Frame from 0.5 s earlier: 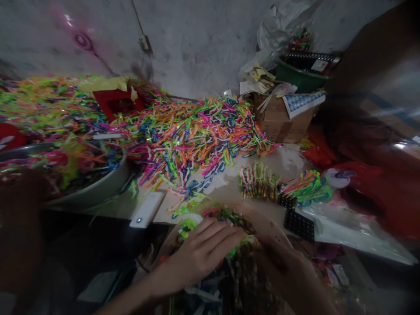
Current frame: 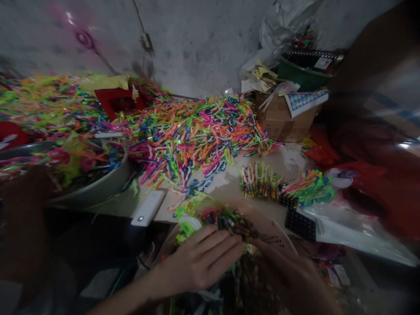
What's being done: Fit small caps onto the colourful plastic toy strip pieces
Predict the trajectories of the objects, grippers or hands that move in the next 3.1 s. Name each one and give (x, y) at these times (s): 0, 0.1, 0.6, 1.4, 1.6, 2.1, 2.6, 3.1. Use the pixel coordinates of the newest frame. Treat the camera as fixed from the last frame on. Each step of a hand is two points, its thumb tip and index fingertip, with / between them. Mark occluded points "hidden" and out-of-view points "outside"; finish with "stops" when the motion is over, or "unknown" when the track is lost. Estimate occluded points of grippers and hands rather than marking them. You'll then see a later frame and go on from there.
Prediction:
bunch of green plastic toy strips: (192, 227) (190, 227) (195, 225) (214, 230) (210, 222) (223, 220) (221, 228) (223, 227)
handful of small white caps: (250, 249) (249, 252) hidden hidden hidden hidden (240, 234) (238, 241)
left hand: (227, 256)/(243, 247) (227, 260)/(243, 251) (232, 257)/(248, 248) (223, 233)/(227, 220) (221, 224)/(221, 219) (228, 221)/(227, 214) (230, 234)/(229, 228) (223, 237)/(237, 232)
right hand: (261, 260)/(246, 243) (260, 263)/(245, 249) (257, 264)/(246, 270) (268, 186)/(270, 188) (270, 186)/(270, 183) (266, 206)/(261, 210) (244, 244)/(234, 223) (246, 251)/(231, 237)

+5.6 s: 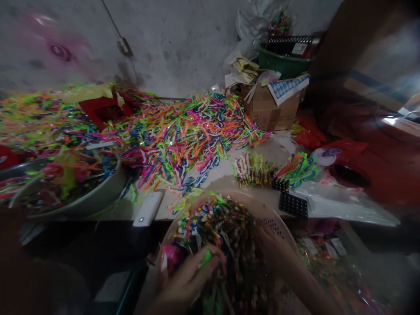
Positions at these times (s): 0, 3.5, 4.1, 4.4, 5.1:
bunch of green plastic toy strips: (205, 260) (228, 206) (237, 196) (225, 191) (163, 227)
left hand: (212, 260)/(222, 269) (228, 200)/(228, 205) (233, 202)/(246, 193) (234, 197)/(229, 200) (175, 194)/(176, 211)
right hand: (263, 240)/(251, 231) (246, 234)/(239, 224) unknown

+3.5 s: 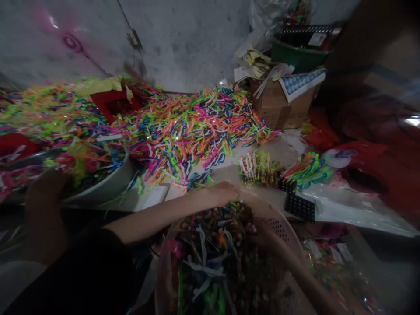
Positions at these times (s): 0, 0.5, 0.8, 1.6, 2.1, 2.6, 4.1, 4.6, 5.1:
bunch of green plastic toy strips: (232, 204) (243, 195) (231, 188) (168, 221) (196, 240) (204, 247) (170, 222) (194, 222) (189, 221)
handful of small white caps: hidden hidden hidden hidden (257, 266) hidden (259, 254) (271, 169) (265, 182)
left hand: (233, 198)/(232, 202) (238, 201)/(252, 192) (241, 195)/(234, 198) (180, 189)/(181, 206) (213, 236)/(205, 231) (215, 243)/(217, 237) (219, 255)/(231, 245) (205, 224)/(206, 220) (209, 221)/(207, 220)

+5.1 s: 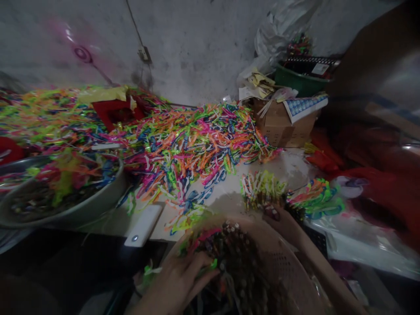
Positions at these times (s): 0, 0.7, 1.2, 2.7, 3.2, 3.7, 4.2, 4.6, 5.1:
bunch of green plastic toy strips: (187, 271) (196, 259) (188, 261) hidden hidden (230, 288) (208, 253) (209, 253) (184, 243)
handful of small white caps: (273, 212) (264, 264) (262, 276) (257, 277) (265, 250) (272, 227) (269, 261) (271, 262) (261, 269)
left hand: (212, 273)/(210, 267) (227, 269)/(226, 262) (223, 270)/(227, 260) unknown
right hand: (263, 214)/(264, 211) (251, 276)/(247, 256) (258, 278)/(241, 259) (260, 287)/(249, 272) (272, 199)/(274, 199) (260, 229)/(264, 234) (251, 268)/(246, 254) (254, 273)/(251, 266) (245, 292)/(244, 288)

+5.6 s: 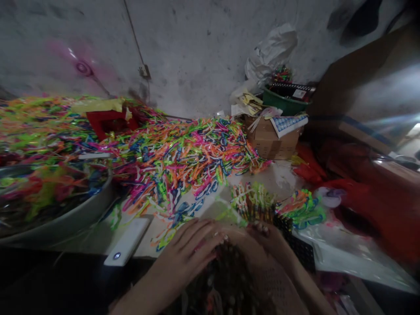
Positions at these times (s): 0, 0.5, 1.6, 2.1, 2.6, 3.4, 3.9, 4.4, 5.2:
handful of small white caps: (261, 227) (268, 206) outside outside outside outside outside outside outside
bunch of blue and white plastic toy strips: hidden hidden hidden hidden (191, 309) outside outside outside outside
orange plastic toy strips: hidden hidden (209, 311) (209, 311) (209, 311) (209, 311) (209, 311) (225, 305) (249, 307)
left hand: (211, 251)/(223, 235) (195, 272)/(204, 260) outside/(202, 306) (183, 298)/(180, 280) (198, 308)/(188, 296) outside/(203, 306) unknown
right hand: (248, 227)/(249, 234) (260, 203)/(261, 206) outside outside outside outside outside (232, 313)/(232, 313) outside

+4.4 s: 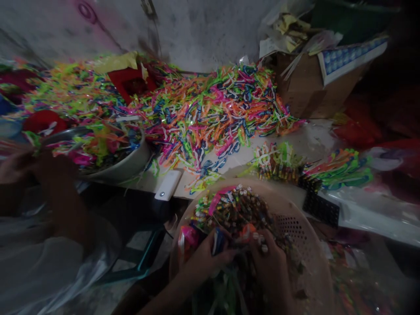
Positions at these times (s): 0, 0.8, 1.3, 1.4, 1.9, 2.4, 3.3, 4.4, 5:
handful of small white caps: (260, 242) (296, 264) (327, 277) (327, 277) (315, 269) (291, 264) (280, 284) (271, 239) (279, 205)
bunch of blue and white plastic toy strips: (219, 242) (248, 247) (249, 246) (249, 246) (250, 244) (225, 233) (198, 220) (199, 195) (214, 212)
orange plastic toy strips: (247, 232) (269, 236) hidden hidden hidden (271, 247) hidden (239, 227) (240, 225)
left hand: (234, 248)/(227, 240) (246, 255)/(255, 242) (276, 239)/(275, 234) (275, 240)/(275, 234) (247, 258)/(251, 231) (256, 259)/(272, 246) (241, 248)/(250, 239) (232, 219)/(241, 217) (238, 244)/(245, 228)
right hand: (252, 237)/(252, 238) (280, 255)/(280, 254) (309, 265)/(308, 264) (308, 265)/(308, 265) (301, 256)/(299, 257) (276, 259)/(277, 257) (280, 273)/(258, 248) (271, 232)/(263, 227) (286, 167)/(288, 162)

